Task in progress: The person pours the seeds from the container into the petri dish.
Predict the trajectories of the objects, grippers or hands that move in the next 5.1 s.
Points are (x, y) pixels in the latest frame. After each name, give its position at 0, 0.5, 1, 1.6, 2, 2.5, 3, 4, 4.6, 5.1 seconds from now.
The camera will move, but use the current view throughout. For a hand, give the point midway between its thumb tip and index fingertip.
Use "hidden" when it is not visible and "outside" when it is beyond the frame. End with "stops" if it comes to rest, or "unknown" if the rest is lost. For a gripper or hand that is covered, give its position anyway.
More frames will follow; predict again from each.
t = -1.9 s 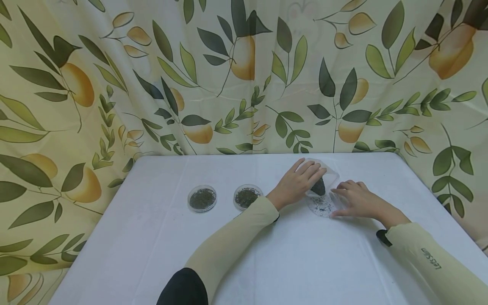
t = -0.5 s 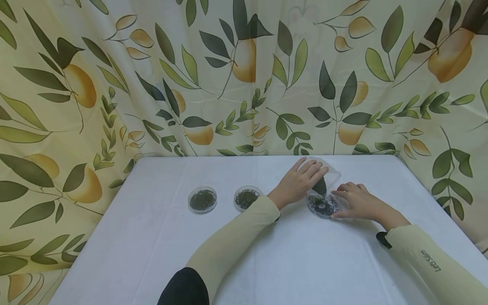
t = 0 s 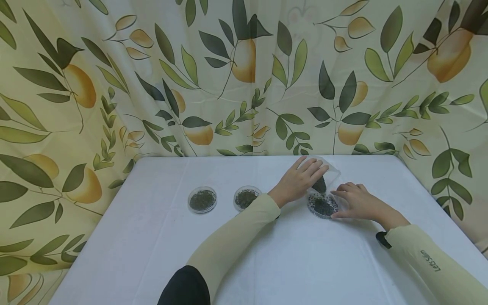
clear plastic seed container: (319, 176) (320, 175) (321, 174) (322, 174) (317, 175) (307, 174) (296, 169) (285, 171) (280, 174) (280, 174)
left hand: (327, 173) (328, 170) (329, 171) (330, 169) (324, 174) (313, 173) (299, 170) (291, 171) (285, 171) (283, 171)

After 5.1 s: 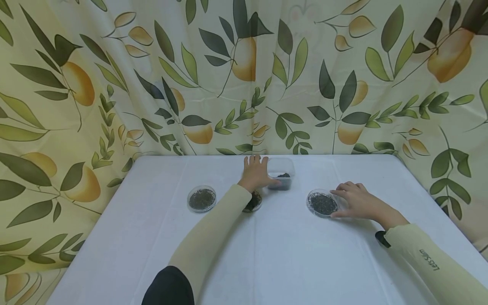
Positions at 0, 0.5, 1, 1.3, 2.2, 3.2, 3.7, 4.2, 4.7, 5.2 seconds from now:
left hand: (282, 170) (286, 166) (304, 174) (320, 188) (326, 199) stops
right hand: (338, 205) (338, 205) (338, 205) (339, 205) (338, 205) (339, 204) (341, 202) (355, 202) (363, 205) (364, 207)

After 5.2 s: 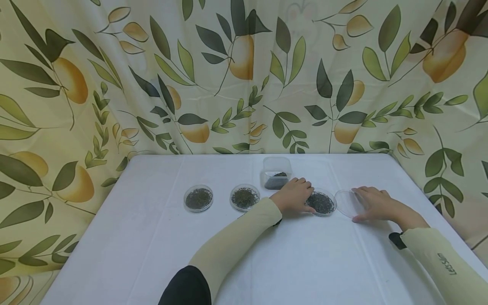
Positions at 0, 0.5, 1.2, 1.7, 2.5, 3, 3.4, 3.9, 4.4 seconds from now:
clear petri dish lid: (349, 204) (349, 204) (349, 198) (346, 195) (333, 193) (325, 193) (320, 195) (317, 197) (316, 198)
left hand: (322, 201) (322, 201) (322, 201) (322, 201) (322, 201) (322, 200) (318, 199) (312, 199) (309, 200)
right hand: (360, 205) (360, 203) (359, 197) (355, 194) (342, 192) (333, 193) (329, 193) (324, 196) (319, 197)

